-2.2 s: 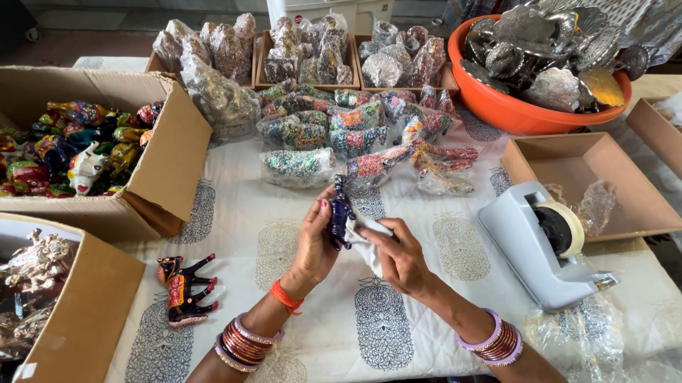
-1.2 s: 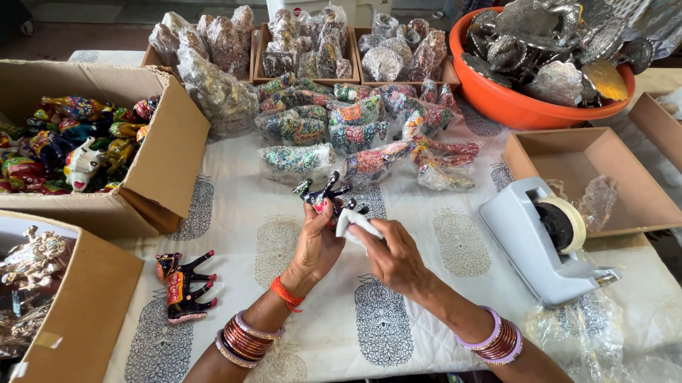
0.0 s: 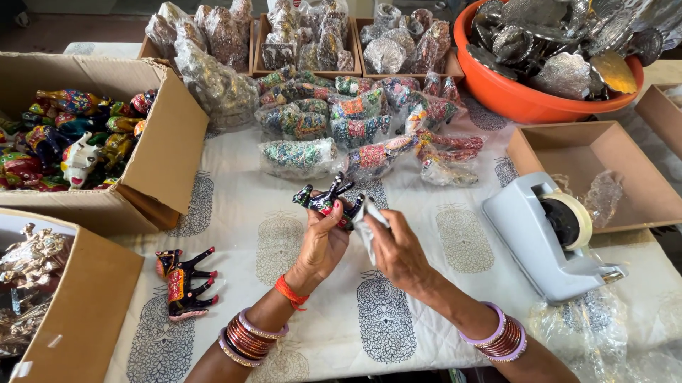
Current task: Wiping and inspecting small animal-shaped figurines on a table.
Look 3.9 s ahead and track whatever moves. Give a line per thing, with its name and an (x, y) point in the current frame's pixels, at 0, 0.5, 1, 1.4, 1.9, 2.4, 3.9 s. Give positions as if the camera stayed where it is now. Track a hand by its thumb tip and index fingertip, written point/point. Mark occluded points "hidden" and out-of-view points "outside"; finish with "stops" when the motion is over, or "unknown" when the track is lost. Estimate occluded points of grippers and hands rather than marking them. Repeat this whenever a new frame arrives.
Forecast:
dark painted animal figurine with red saddle: (331, 204) (333, 204) (344, 208) (341, 206) (346, 207) (347, 216) (364, 227)
white wiping cloth: (369, 221) (368, 225) (386, 231) (373, 231) (376, 225) (364, 214) (381, 201)
left hand: (338, 205)/(327, 196) (337, 205)/(328, 196) (335, 204)/(344, 200) (334, 205)/(345, 195) (342, 217)/(343, 188) (327, 202)/(348, 192) (368, 230)/(373, 210)
right hand: (376, 234)/(371, 212) (372, 234)/(366, 220) (405, 227)/(390, 226) (385, 233)/(373, 222) (385, 232)/(373, 226) (369, 235)/(358, 227) (383, 221)/(370, 203)

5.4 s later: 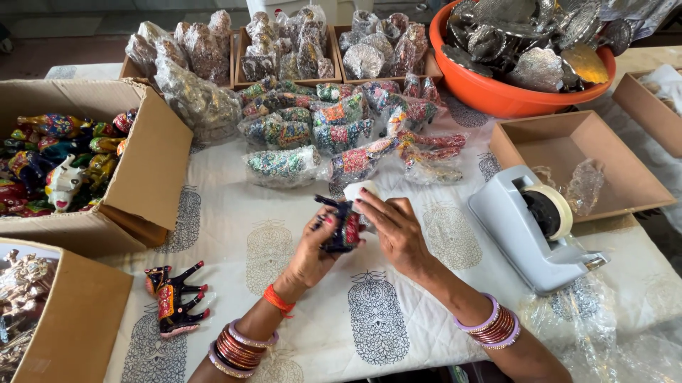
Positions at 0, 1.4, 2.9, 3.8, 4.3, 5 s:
white wiping cloth: (360, 195) (358, 201) (347, 218) (347, 218) (346, 219) (354, 204)
left hand: (330, 214)/(344, 200) (340, 222)/(347, 203) (333, 219)/(342, 216) (311, 208)/(338, 206) (310, 207)/(337, 206) (326, 213)/(340, 213)
right hand: (377, 218)/(360, 201) (378, 219)/(368, 191) (373, 234)/(352, 224) (367, 235)/(348, 228) (363, 239)/(346, 232) (374, 223)/(360, 209)

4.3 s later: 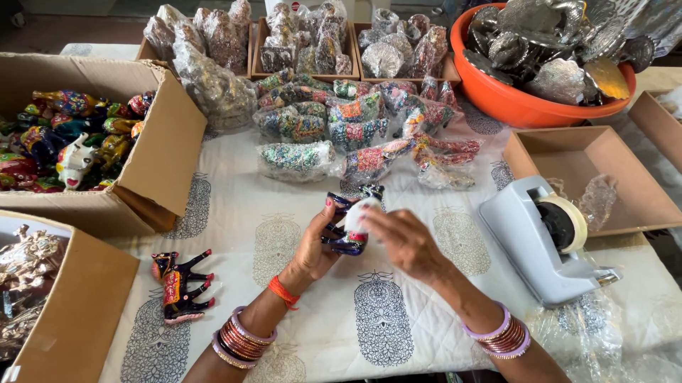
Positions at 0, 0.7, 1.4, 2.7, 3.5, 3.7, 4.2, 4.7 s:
dark painted animal figurine with red saddle: (351, 222) (354, 227) (350, 212) (354, 218) (348, 206) (353, 212) (350, 205) (342, 204)
white wiping cloth: (360, 215) (369, 201) (348, 230) (356, 221) (352, 228) (358, 220) (352, 221) (344, 232)
left hand: (324, 200)/(351, 201) (341, 208)/(354, 208) (334, 205)/(352, 211) (340, 207)/(354, 212) (336, 204)/(350, 209) (342, 207)/(353, 204) (334, 203)/(346, 200) (327, 201)/(345, 199)
right hand: (375, 236)/(359, 228) (387, 221)/(376, 206) (374, 248)/(352, 238) (375, 240)/(356, 224) (372, 250)/(349, 237) (376, 237)/(359, 220) (368, 242)/(351, 228) (364, 249)/(344, 240)

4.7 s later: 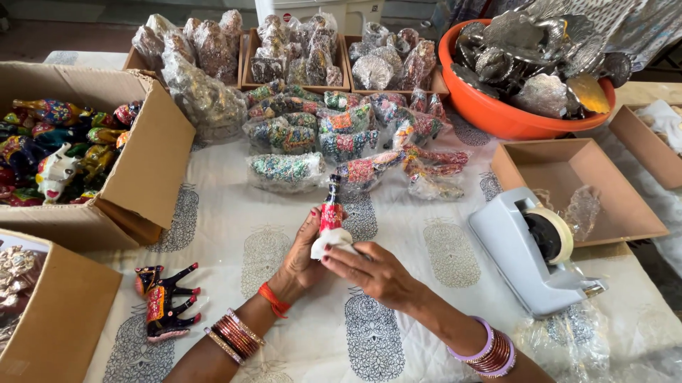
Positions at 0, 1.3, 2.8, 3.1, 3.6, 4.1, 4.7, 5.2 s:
dark painted animal figurine with red saddle: (331, 215) (333, 214) (331, 230) (326, 226) (331, 225) (324, 225) (330, 221) (334, 219)
white wiping cloth: (332, 244) (344, 228) (341, 249) (347, 258) (354, 255) (345, 256) (331, 255) (334, 257)
left hand: (315, 212)/(334, 210) (323, 214)/(334, 209) (314, 223)/(337, 220) (311, 217)/(323, 216) (314, 219)/(325, 210) (317, 219)/(321, 208) (324, 223)/(322, 208) (326, 222)/(325, 204)
right hand: (353, 260)/(333, 252) (356, 254)/(337, 244) (352, 267)/(346, 254) (350, 270)/(343, 258) (354, 260)/(353, 249) (349, 261)/(348, 248) (346, 276)/(332, 262) (349, 278)/(333, 268)

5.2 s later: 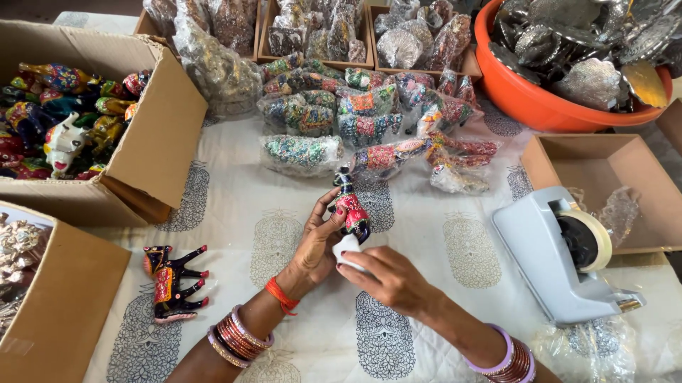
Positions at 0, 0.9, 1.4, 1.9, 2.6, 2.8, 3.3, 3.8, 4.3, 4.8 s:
dark painted animal figurine with red saddle: (350, 209) (355, 223) (364, 227) (356, 225) (352, 224) (353, 240) (345, 236) (347, 238) (351, 237) (347, 233)
white wiping cloth: (347, 250) (354, 251) (362, 246) (358, 238) (353, 239) (373, 219) (376, 217) (376, 214) (376, 207) (369, 210)
left hand: (341, 211)/(340, 191) (340, 211)/(358, 207) (348, 217)/(366, 212) (345, 216)/(363, 214) (338, 214)/(362, 219) (346, 216)/(363, 218) (335, 212)/(354, 215) (338, 213)/(361, 221) (343, 215)/(365, 226) (338, 209)/(362, 219)
right hand: (363, 273)/(346, 262) (365, 270)/(348, 259) (370, 269)/(347, 256) (367, 261)/(351, 246) (372, 265)/(346, 253) (388, 240)/(371, 220) (387, 241)/(369, 218) (385, 236)/(372, 215) (391, 229)/(375, 207) (382, 237)/(364, 216)

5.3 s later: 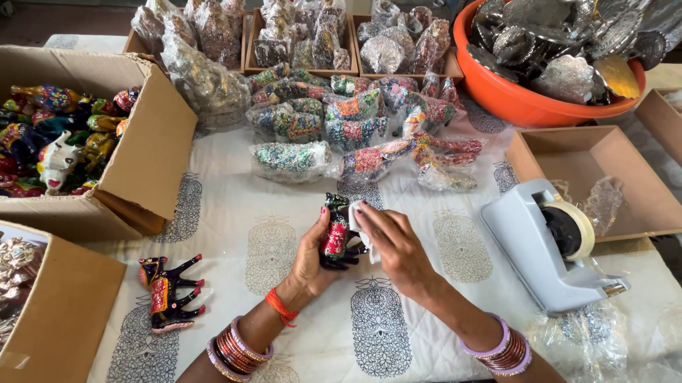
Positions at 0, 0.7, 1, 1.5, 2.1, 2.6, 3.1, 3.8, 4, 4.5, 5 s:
dark painted animal figurine with red saddle: (338, 236) (342, 228) (339, 239) (348, 245) (352, 247) (346, 242) (341, 239) (336, 234) (337, 231) (333, 230) (326, 226)
white wiping cloth: (360, 220) (338, 240) (353, 223) (364, 219) (364, 218) (362, 220) (360, 222) (357, 223) (334, 253) (335, 254) (330, 251)
left hand: (322, 210)/(353, 215) (321, 208)/(356, 209) (322, 210)/(356, 214) (334, 215)/(360, 212) (324, 211)/(363, 213) (316, 208)/(356, 199) (308, 208)/(346, 196) (303, 205)/(340, 191) (302, 205)/(340, 191) (302, 205)/(340, 193) (298, 204)/(329, 190)
right hand: (366, 242)/(352, 224) (357, 263)/(337, 244) (366, 252)/(347, 230) (374, 239)/(359, 217) (379, 241)/(361, 215) (379, 242)/(360, 219) (372, 242)/(352, 221) (372, 242)/(354, 221) (344, 277)/(322, 260) (351, 275)/(325, 258) (351, 274)/(326, 257)

